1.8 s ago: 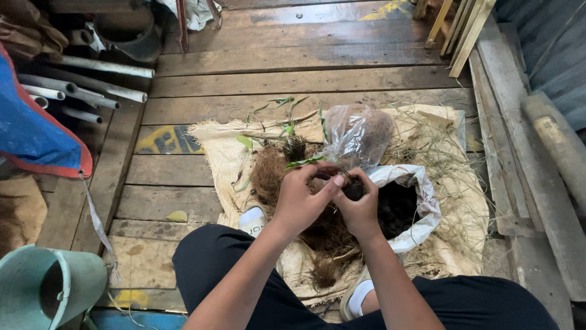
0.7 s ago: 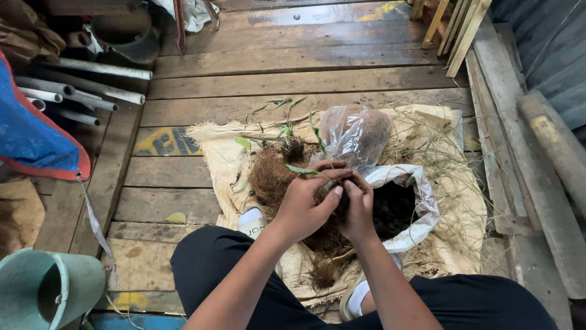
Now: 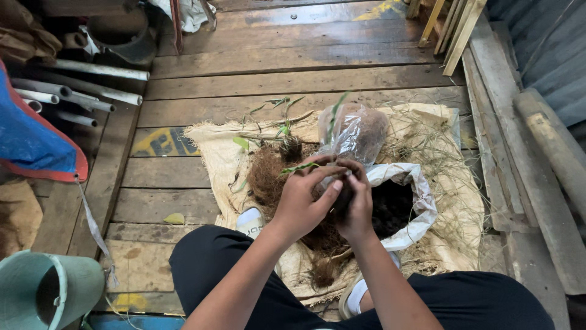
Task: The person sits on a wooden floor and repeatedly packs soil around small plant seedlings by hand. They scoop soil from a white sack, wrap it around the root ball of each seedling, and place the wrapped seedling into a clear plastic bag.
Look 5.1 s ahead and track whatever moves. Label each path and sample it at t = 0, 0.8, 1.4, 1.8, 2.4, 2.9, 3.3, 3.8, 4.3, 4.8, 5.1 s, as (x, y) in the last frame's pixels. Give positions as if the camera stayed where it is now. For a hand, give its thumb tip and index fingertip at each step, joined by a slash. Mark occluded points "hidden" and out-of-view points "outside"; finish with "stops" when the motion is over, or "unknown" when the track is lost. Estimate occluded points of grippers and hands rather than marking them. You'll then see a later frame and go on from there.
seedling with dark soil ball: (341, 194) (340, 189) (342, 189) (357, 180) (342, 186) (333, 208) (334, 213) (336, 215) (334, 202) (318, 202) (314, 208)
left hand: (339, 185)/(340, 170) (322, 181)/(317, 156) (311, 168)/(302, 147) (288, 157)/(280, 154) (331, 196)/(329, 171) (297, 189)/(332, 188) (301, 184)/(333, 192) (311, 188)/(332, 200) (324, 191)/(325, 186) (307, 184)/(312, 186) (297, 181)/(309, 193)
right hand: (352, 180)/(345, 167) (349, 169)/(342, 163) (354, 166)/(339, 167) (354, 177)/(352, 162) (353, 171)/(345, 166) (354, 200)/(367, 179) (343, 200)/(359, 185) (360, 197)/(365, 179) (382, 176)/(373, 163) (387, 171)/(372, 164) (398, 166)/(380, 164)

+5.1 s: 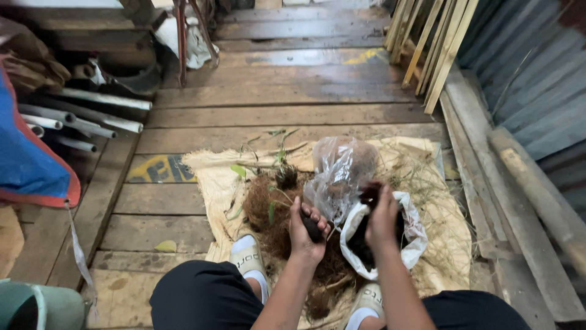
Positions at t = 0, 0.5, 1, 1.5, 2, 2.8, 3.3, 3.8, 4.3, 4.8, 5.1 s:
seedling with dark soil ball: (311, 225) (301, 213) (316, 213) (317, 221) (316, 222) (315, 224) (315, 233) (317, 234) (320, 235) stops
left hand: (295, 200)/(306, 211) (285, 196)/(296, 196) (305, 196)/(309, 199) (298, 202)/(311, 205) (292, 204)/(312, 206) (295, 205)/(312, 208) (297, 212)/(314, 217) (300, 213)/(320, 219) (304, 214)/(319, 217) stops
right hand: (387, 187)/(371, 185) (396, 209)/(391, 210) (359, 238)/(379, 221) (365, 235)/(381, 227) (382, 221)/(395, 220) (391, 229)/(380, 223) (393, 222)/(390, 223) (390, 222)/(388, 223) (395, 221)/(393, 221) (392, 216)/(389, 217) (392, 216)/(394, 215)

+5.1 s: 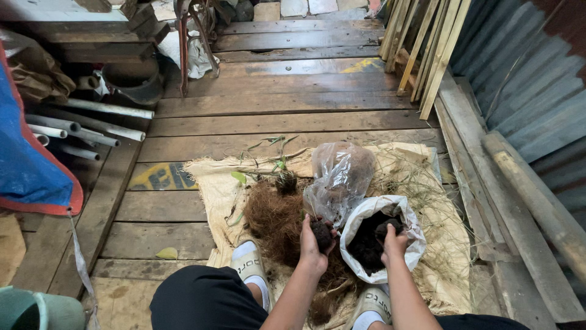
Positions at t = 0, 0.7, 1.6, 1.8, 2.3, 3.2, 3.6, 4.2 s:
seedling with dark soil ball: (321, 235) (322, 236) (322, 236) (322, 236) (321, 236) (318, 230) (316, 227) (315, 223)
left hand: (307, 217)/(320, 219) (307, 217)/(321, 220) (308, 218)/(320, 220) (306, 218)/(319, 219) (307, 218)/(320, 219) (299, 207)/(319, 214) (299, 208)/(317, 210) (288, 213)/(318, 213)
right hand: (389, 220)/(391, 218) (383, 218)/(390, 217) (395, 215)/(376, 219) (397, 219)/(378, 219) (397, 210)/(385, 219) (393, 211)/(386, 224) (399, 205)/(385, 210) (329, 205)/(320, 205)

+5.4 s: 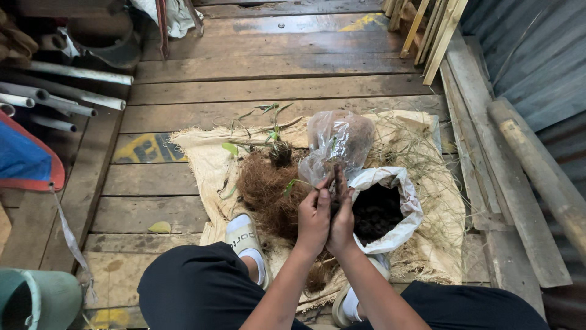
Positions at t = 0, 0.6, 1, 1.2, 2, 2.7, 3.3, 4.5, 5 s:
seedling with dark soil ball: (330, 205) (326, 202) (323, 200) (321, 200) (325, 210) (315, 203) (330, 196) (343, 206) (320, 205)
left hand: (326, 189)/(332, 178) (311, 183)/(318, 171) (306, 185)/(325, 173) (303, 185)/(324, 171) (309, 191)/(321, 196) (309, 185)/(307, 184) (316, 185)/(324, 178) (327, 188)/(342, 193) (297, 190)/(322, 200)
right hand: (349, 192)/(335, 174) (347, 191)/(327, 183) (339, 189)/(332, 176) (341, 190)/(338, 170) (384, 209)/(366, 169) (392, 180)/(361, 162) (384, 179)/(356, 161) (383, 163)/(364, 155) (336, 173)/(336, 165)

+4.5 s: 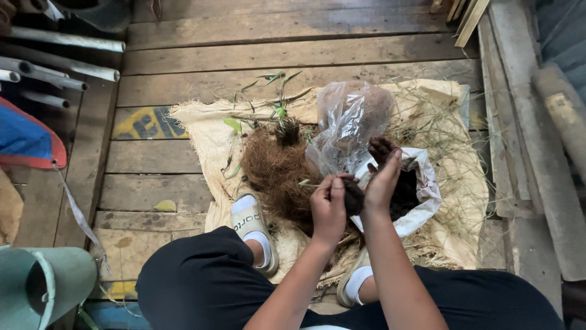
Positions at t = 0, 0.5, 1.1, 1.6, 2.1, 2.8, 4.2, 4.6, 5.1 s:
seedling with dark soil ball: (352, 197) (326, 196) (325, 195) (324, 199) (332, 202) (330, 206) (346, 200) (346, 194) (329, 205)
left hand: (334, 178)/(350, 182) (301, 179)/(329, 188) (290, 180)/(331, 175) (295, 186)/(324, 162) (310, 180)/(332, 167) (318, 170)/(317, 159) (338, 182)/(340, 172) (332, 180)/(337, 170) (321, 177)/(329, 178)
right hand: (399, 149)/(378, 139) (345, 161)/(345, 151) (354, 163)/(337, 151) (333, 184)/(329, 172) (329, 191)/(322, 191) (318, 212)/(321, 206) (359, 186)/(354, 178) (367, 183)/(356, 168) (343, 199)/(342, 173)

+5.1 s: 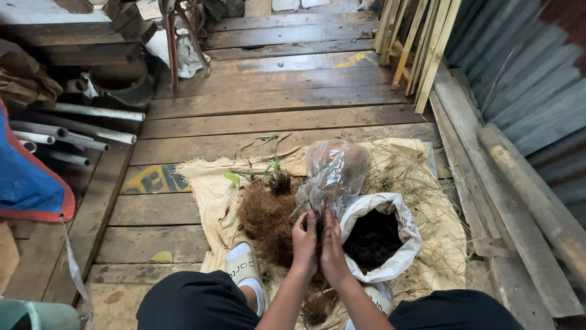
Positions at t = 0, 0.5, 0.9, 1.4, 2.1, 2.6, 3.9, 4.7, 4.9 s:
seedling with dark soil ball: (319, 238) (324, 236) (336, 235) (321, 236) (321, 236) (313, 244) (314, 250) (329, 235) (329, 235)
left hand: (310, 213)/(318, 216) (316, 213)/(321, 213) (337, 224)/(340, 225) (293, 216)/(310, 199) (310, 213)/(321, 199) (298, 205)/(318, 198) (297, 200)/(300, 189) (308, 213)/(319, 205) (326, 216)/(323, 205)
right hand: (329, 229)/(328, 210) (352, 221)/(339, 202) (369, 215)/(350, 200) (341, 222)/(323, 206) (334, 219)/(324, 217) (322, 227)/(306, 231) (316, 236)/(311, 238) (343, 212)/(334, 219) (337, 218)/(335, 210)

